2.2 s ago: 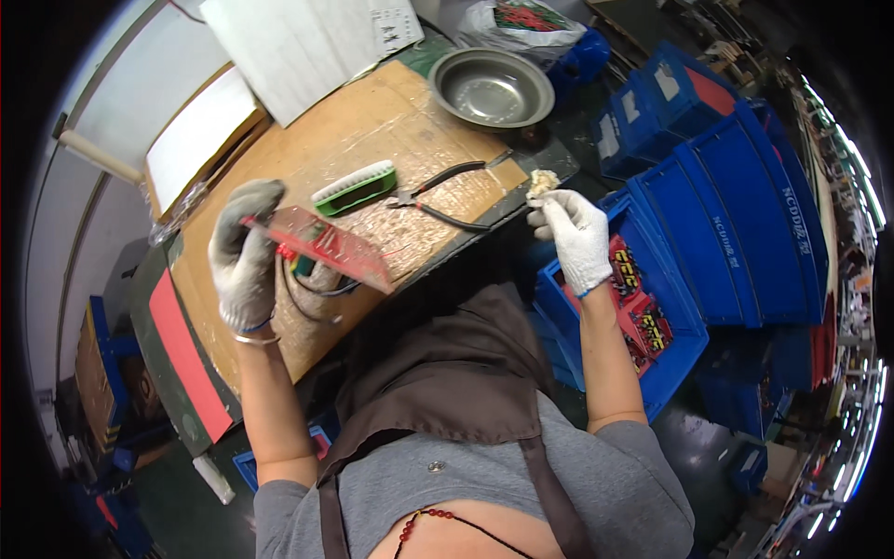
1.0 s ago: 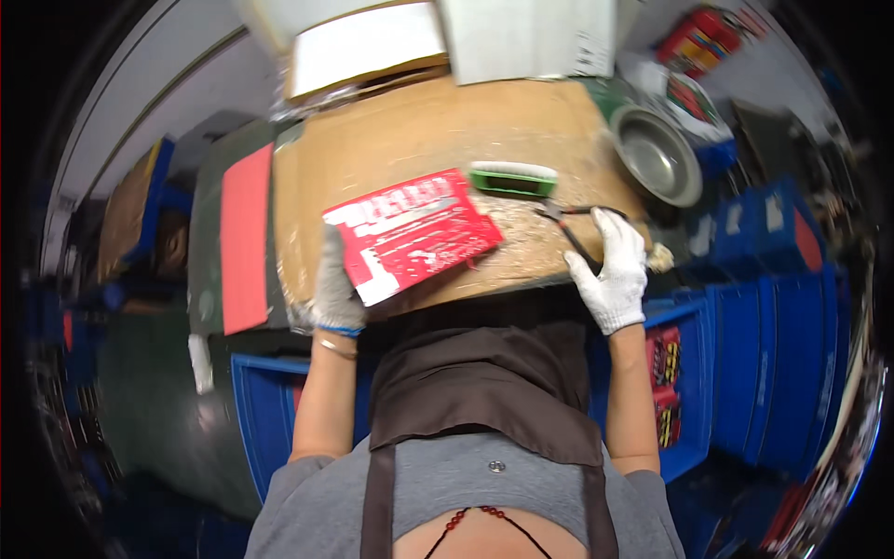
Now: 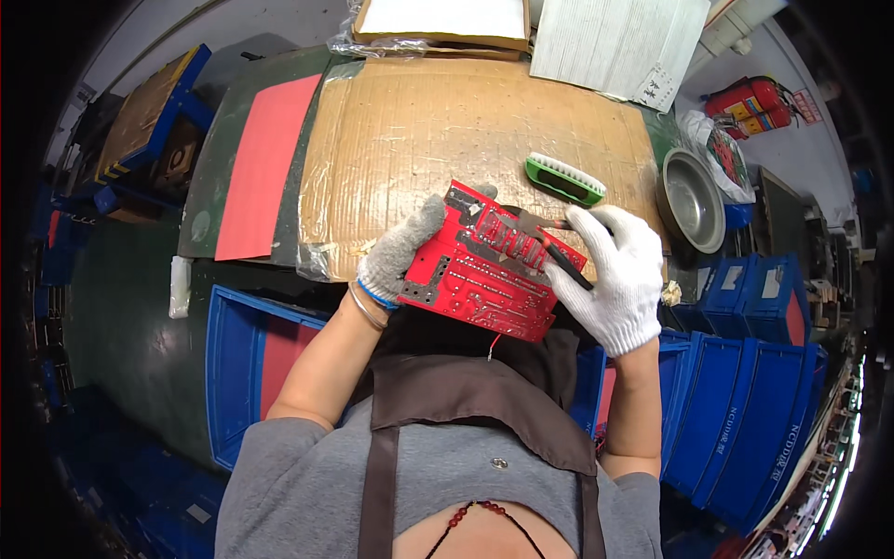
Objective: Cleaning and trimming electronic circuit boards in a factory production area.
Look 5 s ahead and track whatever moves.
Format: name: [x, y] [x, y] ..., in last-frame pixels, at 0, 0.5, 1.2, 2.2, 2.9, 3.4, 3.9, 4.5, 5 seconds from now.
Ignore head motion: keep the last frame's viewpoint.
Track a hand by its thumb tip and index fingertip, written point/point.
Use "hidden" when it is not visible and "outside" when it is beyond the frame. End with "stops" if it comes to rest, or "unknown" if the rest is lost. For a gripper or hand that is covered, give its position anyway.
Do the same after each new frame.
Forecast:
red circuit board: [492, 266] [495, 267] [500, 269] [492, 239] [508, 248] stops
black-handled cutting pliers: [550, 242] [539, 239] [577, 240] [684, 333] [562, 270] [550, 266] stops
right hand: [556, 273]/[573, 216] [548, 266]/[557, 221] [572, 259]/[599, 235] [676, 349]/[696, 338] [567, 300]/[587, 257] [556, 294]/[570, 250] [547, 290]/[562, 249] [549, 292]/[563, 252] [544, 292]/[557, 258]

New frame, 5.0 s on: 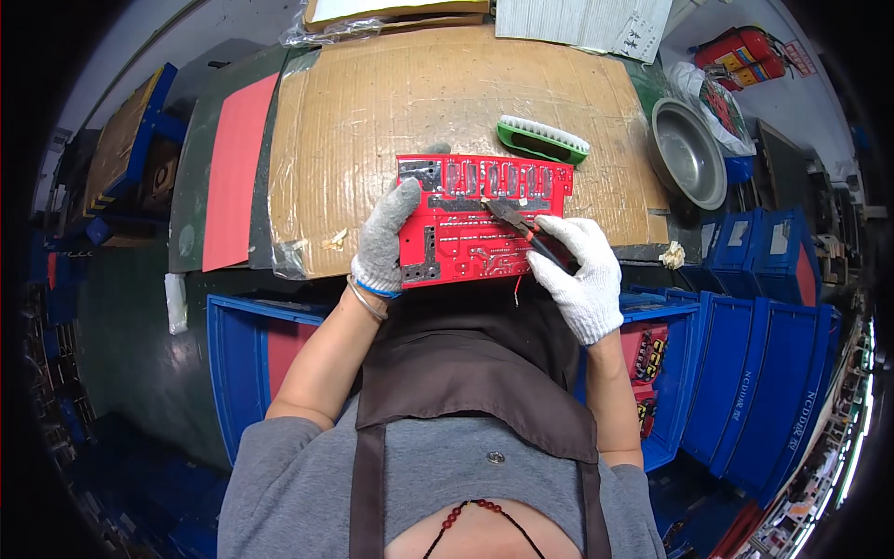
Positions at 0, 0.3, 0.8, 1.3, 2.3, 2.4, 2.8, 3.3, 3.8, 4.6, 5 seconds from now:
red circuit board: [482, 216] [482, 216] [482, 217] [442, 207] [457, 215] [457, 215] [463, 219] [471, 222] [473, 220] [478, 217] [378, 167]
black-handled cutting pliers: [532, 231] [535, 231] [538, 228] [682, 312] [677, 298] [674, 295] [588, 247] [564, 226] [564, 223] [603, 225] [686, 306]
right hand: [529, 262]/[540, 224] [540, 260]/[553, 215] [537, 257]/[549, 219] [667, 320]/[687, 308] [659, 315]/[683, 297] [654, 316]/[678, 297] [588, 277]/[605, 234] [568, 254]/[576, 211] [572, 246]/[576, 210] [598, 241]/[617, 213] [671, 316]/[689, 301]

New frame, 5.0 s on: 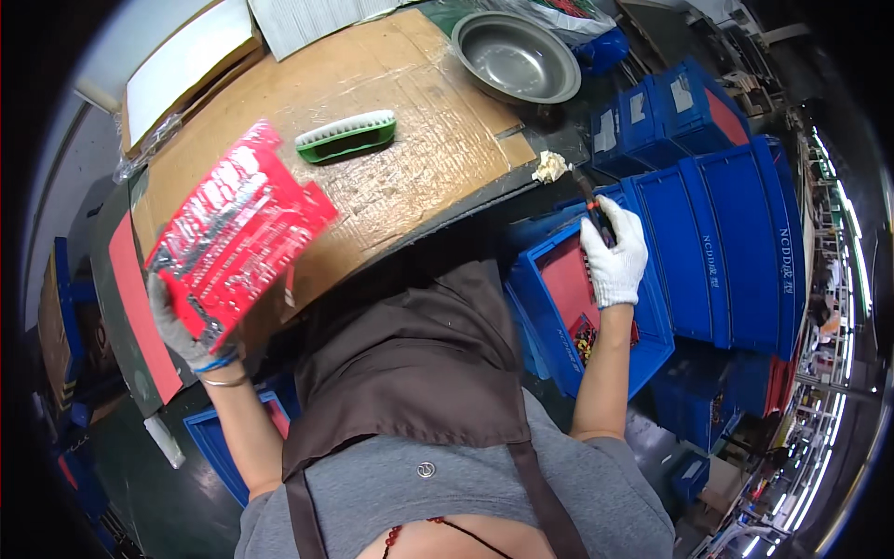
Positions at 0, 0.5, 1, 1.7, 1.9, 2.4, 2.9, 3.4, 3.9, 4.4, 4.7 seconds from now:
red circuit board: [240, 235] [215, 229] [231, 223] [231, 223] [231, 223] [231, 223] [231, 223] [231, 223] [233, 226] [236, 236] [237, 237]
black-handled cutting pliers: [594, 207] [595, 214] [493, 301] [531, 336] [548, 329] [605, 321] [514, 275] [438, 202] [368, 202] [322, 208] [307, 197]
left hand: [150, 281]/[172, 238] [144, 262]/[154, 268] [343, 258]/[346, 245] [459, 271]/[476, 258] [489, 253]/[502, 237] [565, 276]/[581, 253] [456, 302]/[473, 261] [160, 310]/[155, 279] [172, 270]/[184, 258] [172, 286]/[186, 270] [166, 290]/[190, 275]
right hand: [582, 225]/[595, 201] [580, 235]/[600, 212] [500, 323]/[495, 309] [521, 346]/[534, 333] [536, 342]/[552, 329] [587, 323]/[610, 318] [496, 283]/[494, 283] [427, 231]/[441, 185] [377, 235]/[365, 180] [343, 236]/[317, 189] [326, 222]/[300, 178]

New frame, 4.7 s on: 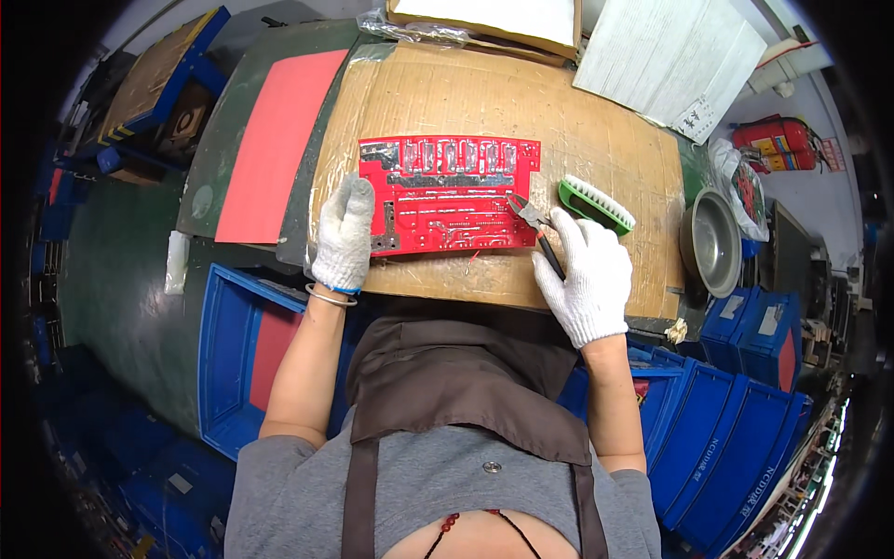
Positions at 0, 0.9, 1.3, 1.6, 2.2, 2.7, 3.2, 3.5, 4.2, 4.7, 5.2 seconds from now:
black-handled cutting pliers: [543, 231] [524, 214] [544, 267] [487, 278] [483, 286] [467, 298] [505, 288] [494, 289] stops
left hand: [361, 178]/[378, 181] [369, 183]/[382, 186] [363, 173]/[377, 175] [363, 170]/[380, 175] [357, 190]/[379, 196] stops
right hand: [539, 259]/[554, 214] [516, 247]/[539, 209] [537, 293]/[556, 251] [494, 305]/[497, 260] [482, 312]/[494, 272] [468, 326]/[478, 283] [500, 314]/[515, 276] [488, 317]/[501, 277] stops

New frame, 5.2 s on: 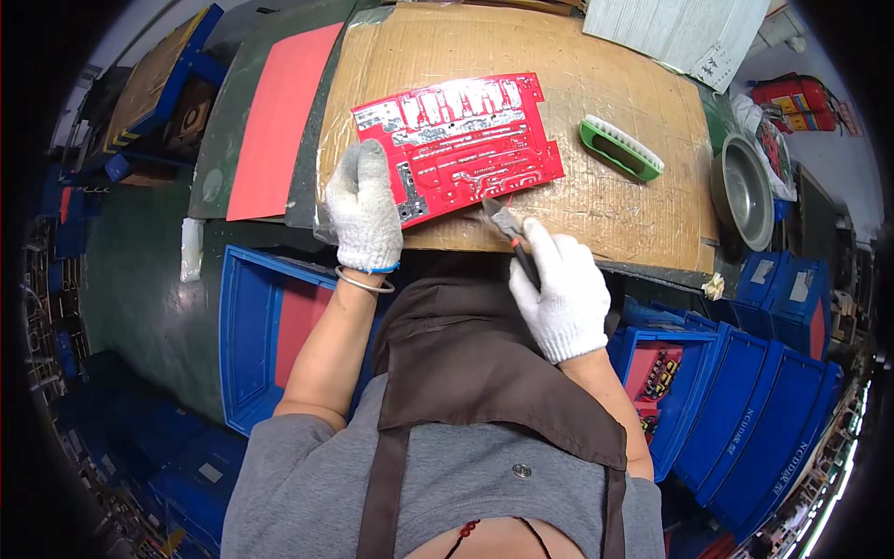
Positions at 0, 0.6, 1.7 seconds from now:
black-handled cutting pliers: [515, 239] [508, 245] [564, 221]
right hand: [517, 269]/[528, 224] [511, 274]/[520, 231] [558, 248]/[576, 209]

